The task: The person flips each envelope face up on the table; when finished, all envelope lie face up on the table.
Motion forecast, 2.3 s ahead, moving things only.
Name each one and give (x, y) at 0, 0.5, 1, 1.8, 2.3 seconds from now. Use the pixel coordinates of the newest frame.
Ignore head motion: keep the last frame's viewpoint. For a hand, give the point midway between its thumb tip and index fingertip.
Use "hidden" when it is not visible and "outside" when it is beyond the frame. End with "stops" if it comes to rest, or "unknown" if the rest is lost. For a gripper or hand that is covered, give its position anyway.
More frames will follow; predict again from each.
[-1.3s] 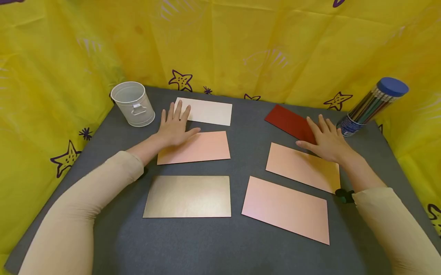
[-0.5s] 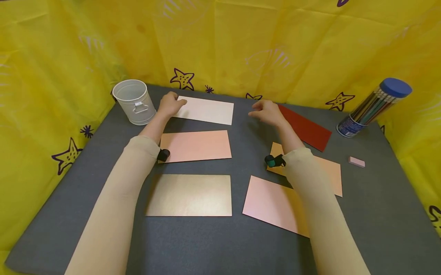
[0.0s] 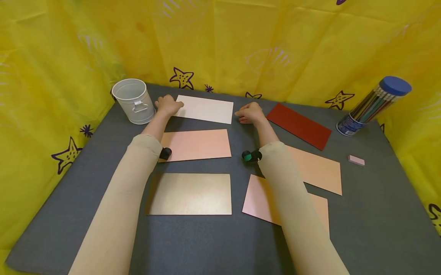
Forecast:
white envelope: (203, 108) (203, 109) (203, 109) (204, 108) (211, 101)
right hand: (235, 112) (232, 113) (229, 114) (231, 111) (239, 104)

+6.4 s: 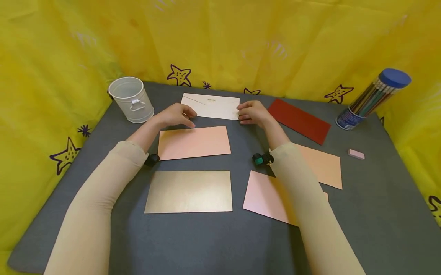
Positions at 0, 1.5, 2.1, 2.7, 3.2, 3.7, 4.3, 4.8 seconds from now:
pink envelope: (194, 142) (195, 142) (197, 141) (212, 131) (224, 121) (224, 119) (225, 114) (222, 120)
left hand: (192, 119) (191, 135) (193, 130) (186, 120) (186, 118) (186, 115) stops
right hand: (235, 109) (226, 134) (227, 136) (243, 127) (256, 123) (258, 121) (258, 118) (255, 119)

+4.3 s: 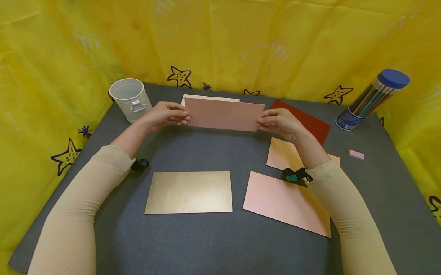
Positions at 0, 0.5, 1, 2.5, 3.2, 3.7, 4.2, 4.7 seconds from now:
pink envelope: (225, 115) (221, 120) (214, 128) (206, 136) stops
left hand: (185, 112) (183, 114) (179, 121) (171, 132) (195, 133) (214, 167) (211, 180) (209, 181)
right hand: (258, 118) (254, 120) (248, 122) (239, 128) (236, 130) (235, 143) (236, 156) (238, 162)

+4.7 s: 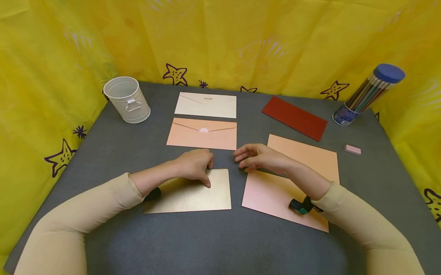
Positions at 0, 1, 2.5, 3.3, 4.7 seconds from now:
gold envelope: (188, 190) (206, 168) (235, 129) (230, 133) (200, 168)
left hand: (206, 179) (215, 155) (192, 131) (190, 127) (164, 152)
right hand: (235, 160) (242, 162) (276, 132) (268, 126) (240, 156)

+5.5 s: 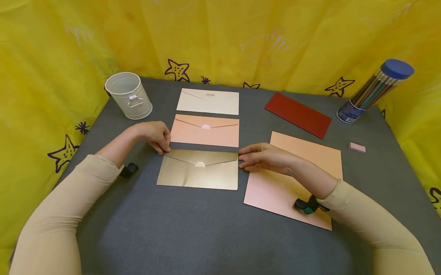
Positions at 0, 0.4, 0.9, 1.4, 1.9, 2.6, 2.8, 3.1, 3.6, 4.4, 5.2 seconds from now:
red envelope: (298, 115) (298, 115) (298, 115) (298, 115) (298, 115) (297, 116) (297, 116) (295, 116) (294, 108) (288, 103) (273, 94)
left hand: (164, 150) (168, 143) (208, 120) (246, 105) (264, 102) (281, 112) (283, 113) (282, 113) (276, 106) (260, 96) (239, 90)
right hand: (240, 157) (244, 153) (260, 125) (294, 101) (305, 99) (304, 105) (303, 106) (302, 109) (302, 100) (295, 91) (305, 90)

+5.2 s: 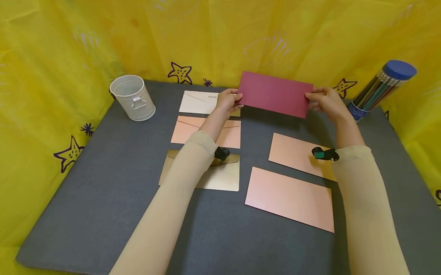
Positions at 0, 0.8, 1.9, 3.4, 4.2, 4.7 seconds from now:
red envelope: (274, 95) (273, 96) (274, 105) (275, 107) stops
left hand: (241, 92) (237, 94) (240, 99) (244, 109) (244, 108) (257, 112)
right hand: (306, 91) (307, 100) (306, 104) (305, 108) (305, 107) (319, 110)

